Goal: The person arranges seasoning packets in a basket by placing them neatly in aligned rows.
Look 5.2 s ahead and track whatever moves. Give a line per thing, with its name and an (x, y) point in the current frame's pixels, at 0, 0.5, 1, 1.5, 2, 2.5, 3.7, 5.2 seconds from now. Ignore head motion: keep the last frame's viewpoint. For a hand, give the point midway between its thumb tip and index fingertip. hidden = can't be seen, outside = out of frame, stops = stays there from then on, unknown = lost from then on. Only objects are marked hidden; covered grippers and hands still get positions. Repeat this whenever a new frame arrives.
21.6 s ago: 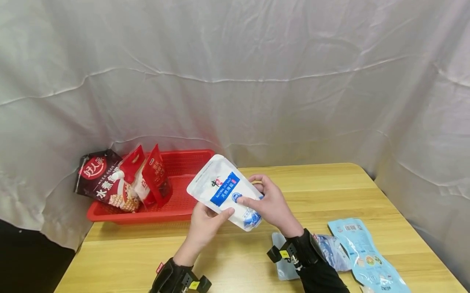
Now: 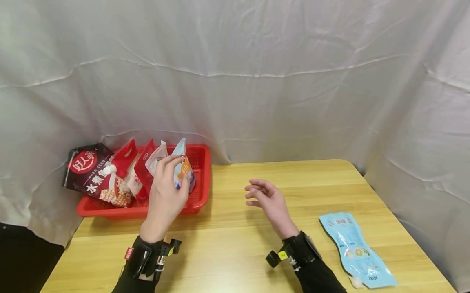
light blue spouted pouch: (355, 249) (355, 249) (355, 249) (353, 249) (353, 250) (351, 247) (313, 212) (239, 197)
left hand: (186, 167) (204, 194) (206, 200) (206, 200) (206, 200) (206, 200) (206, 200) (231, 191)
right hand: (252, 186) (299, 186) (330, 200) (347, 223) (348, 230) (350, 224) (325, 192) (253, 180)

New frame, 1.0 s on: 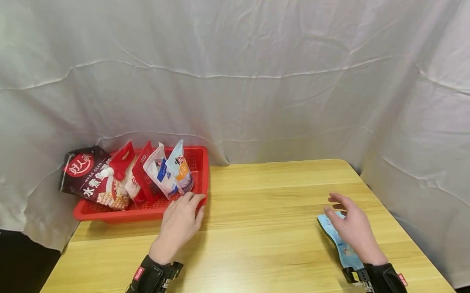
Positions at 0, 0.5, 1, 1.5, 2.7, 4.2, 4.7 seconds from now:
light blue spouted pouch: (347, 247) (351, 248) (351, 248) (349, 245) (311, 211) (238, 197) (235, 194)
left hand: (205, 201) (205, 201) (205, 201) (205, 201) (205, 201) (230, 192) (229, 195)
right hand: (328, 199) (344, 222) (346, 229) (347, 223) (322, 192) (251, 181) (248, 183)

